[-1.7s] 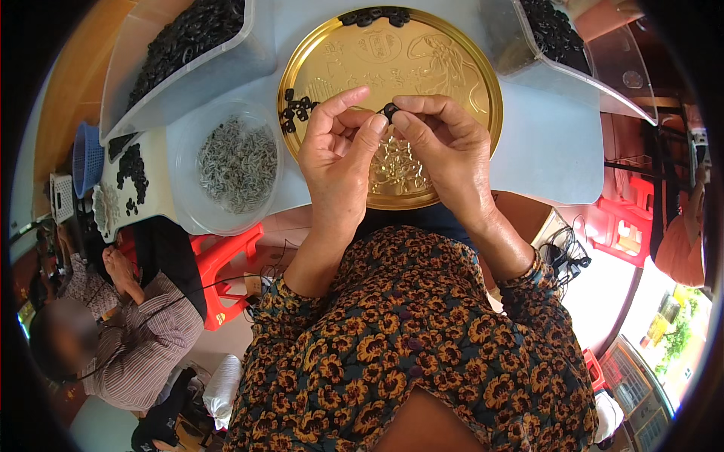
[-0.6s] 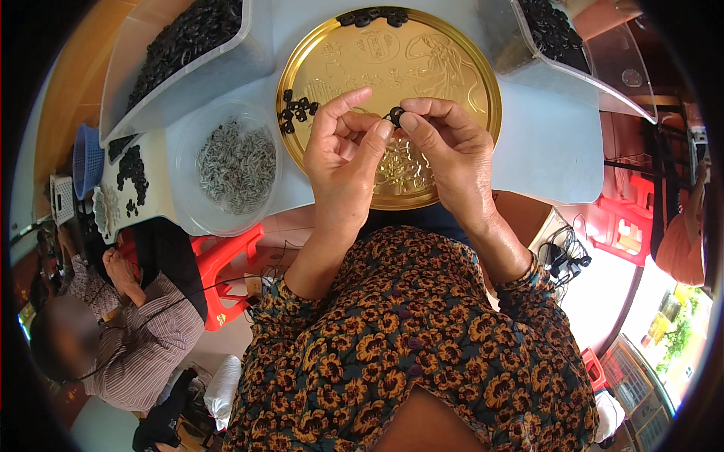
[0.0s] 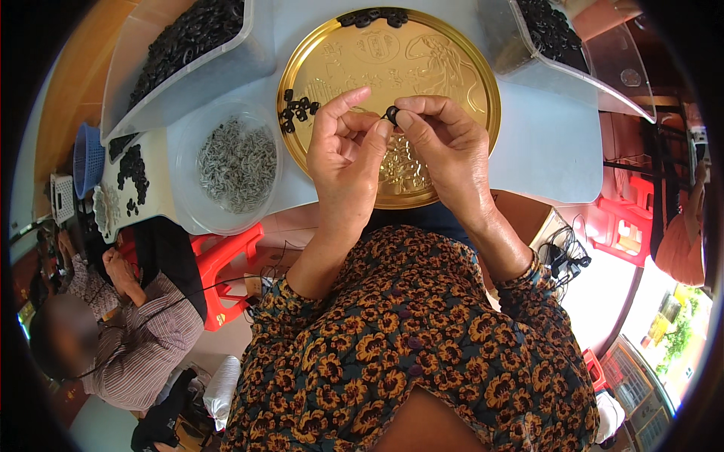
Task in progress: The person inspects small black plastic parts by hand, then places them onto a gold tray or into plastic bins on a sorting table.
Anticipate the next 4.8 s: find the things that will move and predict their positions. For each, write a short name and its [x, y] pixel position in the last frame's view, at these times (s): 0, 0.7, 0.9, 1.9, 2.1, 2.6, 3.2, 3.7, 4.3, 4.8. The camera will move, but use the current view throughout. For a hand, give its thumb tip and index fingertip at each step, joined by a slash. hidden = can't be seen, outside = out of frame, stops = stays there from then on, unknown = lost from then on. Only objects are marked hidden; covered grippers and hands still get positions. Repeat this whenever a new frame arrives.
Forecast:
black oval plastic shell: [393, 114] [389, 117] [394, 115] [384, 117] [384, 118] [383, 114] [382, 123] [377, 133] hidden hidden
left hand: [387, 126]/[364, 91] [382, 131]/[357, 99] [380, 134]/[356, 101] [377, 131]/[353, 99] [375, 131]/[350, 98] [378, 126]/[351, 95] [386, 137]/[366, 82] [391, 145]/[332, 72] [361, 161]/[361, 131] [354, 179]/[358, 151]
right hand: [407, 116]/[403, 107] [404, 118]/[400, 107] [405, 119]/[402, 107] [397, 119]/[394, 107] [401, 119]/[396, 109] [393, 117]/[394, 107] [401, 114]/[397, 82] [402, 129]/[383, 97] [521, 30]/[521, 9] [332, 108]/[335, 95]

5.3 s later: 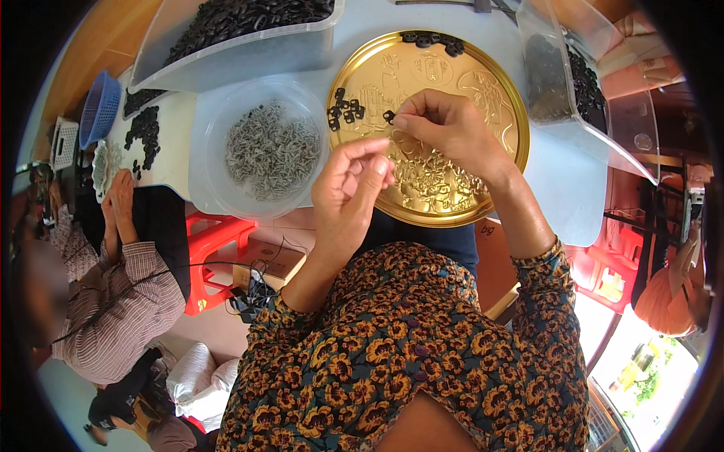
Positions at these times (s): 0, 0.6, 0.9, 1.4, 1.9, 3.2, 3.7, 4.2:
small black square plastic clip: [389, 116] [424, 140] [424, 156] [421, 201] [420, 214] [412, 198] [423, 205] [410, 229]
left hand: [382, 163]/[383, 143] [417, 154]/[424, 126] [413, 157]/[420, 143] [416, 206]/[415, 195] [413, 218]/[417, 206] [407, 207]/[413, 185] [417, 212]/[427, 197] [402, 236]/[406, 218]
right hand: [404, 124]/[404, 120] [439, 138]/[431, 145] [438, 150]/[423, 160] [430, 211]/[431, 199] [428, 219]/[432, 207] [425, 202]/[432, 191] [431, 214]/[432, 204] [418, 235]/[424, 218]

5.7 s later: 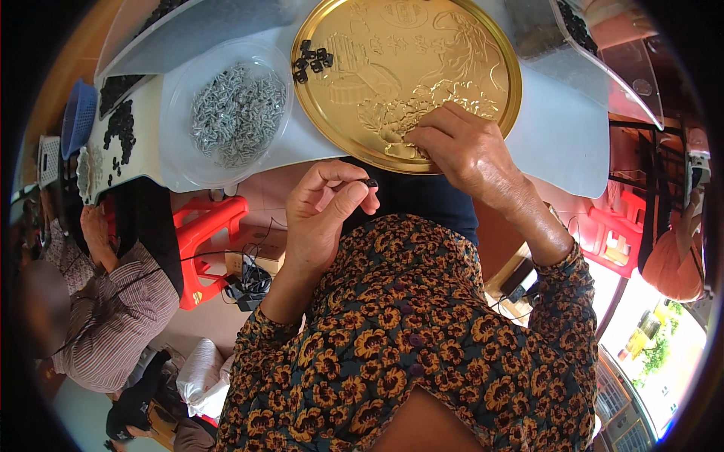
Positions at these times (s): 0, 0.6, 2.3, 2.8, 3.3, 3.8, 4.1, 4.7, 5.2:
small black square plastic clip: [370, 183] [400, 123] [406, 113] [404, 111] [400, 109] [405, 114] [407, 106] [406, 110] [399, 114]
small metal spring pin: hidden [437, 97] [417, 103] hidden hidden hidden hidden hidden hidden
left hand: [360, 188]/[361, 174] [395, 126]/[397, 114] [407, 123]/[404, 93] [405, 118]/[397, 84] [398, 112]/[392, 77] [404, 119]/[397, 78] [403, 114]/[400, 67] [406, 117]/[398, 72] [395, 118]/[386, 75]
right hand: [435, 147]/[422, 134] [451, 93]/[434, 87] [431, 111]/[433, 93] [419, 113]/[428, 82] [427, 107]/[429, 81] [423, 116]/[420, 83] [422, 109]/[421, 77] [421, 111]/[416, 79] [450, 10]/outside

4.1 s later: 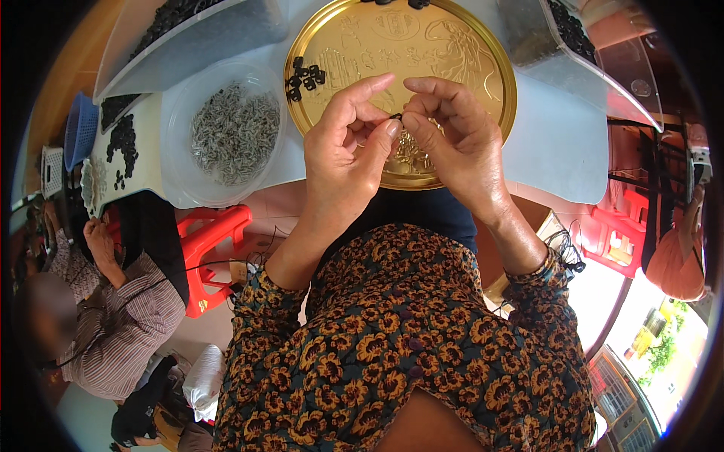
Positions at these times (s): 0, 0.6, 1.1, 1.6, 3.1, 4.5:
small black square plastic clip: [397, 118] [397, 121] [389, 126] [384, 121] [390, 98] [394, 101]
black oval plastic shell: hidden outside outside [417, 25] [423, 85] [416, 90]
left hand: [393, 125]/[388, 80] [397, 129]/[388, 84] [386, 130]/[377, 88] [383, 125]/[371, 83] [394, 103]/[376, 66] [395, 108]/[381, 71]
right hand: [411, 120]/[410, 88] [411, 122]/[406, 91] [438, 18]/[429, 5] [434, 33]/[425, 20] [433, 96]/[418, 81] [420, 105]/[413, 89]

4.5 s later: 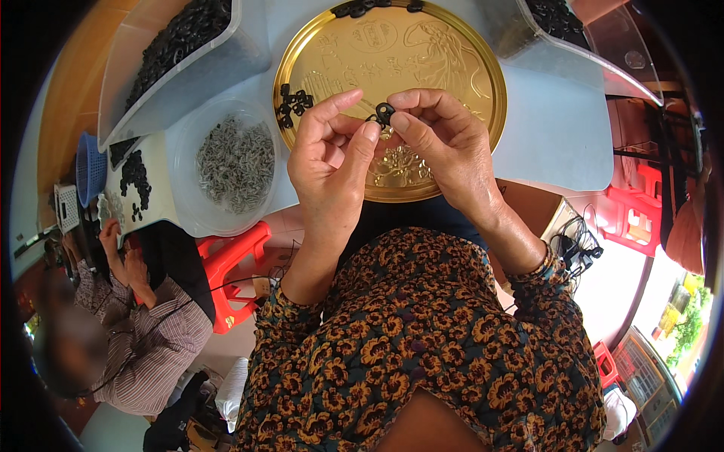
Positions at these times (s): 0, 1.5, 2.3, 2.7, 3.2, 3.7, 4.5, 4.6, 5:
black oval plastic shell: [385, 113] [384, 125] [379, 130] [377, 118] [382, 120] [379, 118] outside hidden hidden
left hand: [376, 127]/[356, 92] [370, 127]/[397, 106] [384, 135]/[400, 109] [364, 122]/[374, 99] [363, 114]/[388, 105] [356, 112]/[387, 105] [364, 146]/[379, 118] [361, 150]/[375, 124] [364, 168]/[375, 144]
right hand: [400, 120]/[393, 103] [402, 123]/[395, 82] [401, 130]/[393, 81] [399, 126]/[416, 60] [403, 121]/[400, 72] [400, 123]/[396, 71] unknown

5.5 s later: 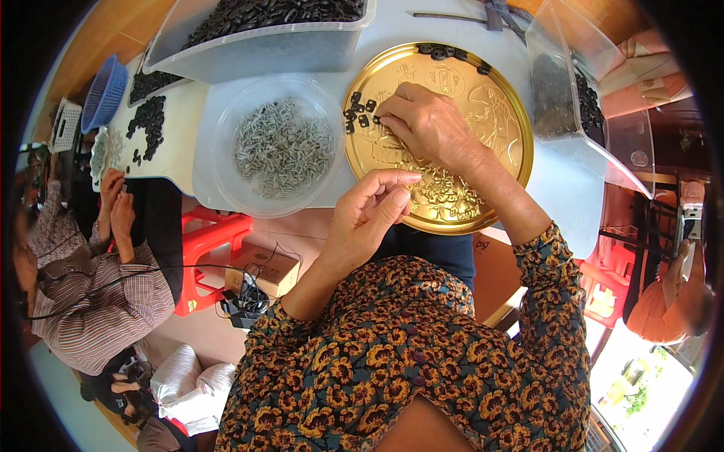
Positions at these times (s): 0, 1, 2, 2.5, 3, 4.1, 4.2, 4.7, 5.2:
small black square plastic clip: [377, 119] [381, 121] [413, 148] [396, 232] [398, 233] [385, 229] [385, 229] [380, 229] [387, 229]
left hand: [405, 195]/[416, 176] [404, 185]/[416, 169] [397, 150]/[400, 134] [385, 233]/[392, 218] [391, 237]/[400, 226] [379, 233]/[386, 221] [379, 234]/[386, 221] [374, 234]/[379, 221] [380, 232]/[388, 219]
right hand: [391, 119]/[389, 111] [391, 120]/[396, 113] [483, 137]/[480, 120] [456, 178]/[455, 169] [437, 180]/[434, 170] [416, 182]/[414, 175] [416, 182]/[414, 175] [420, 169]/[419, 160] [458, 158]/[457, 149]

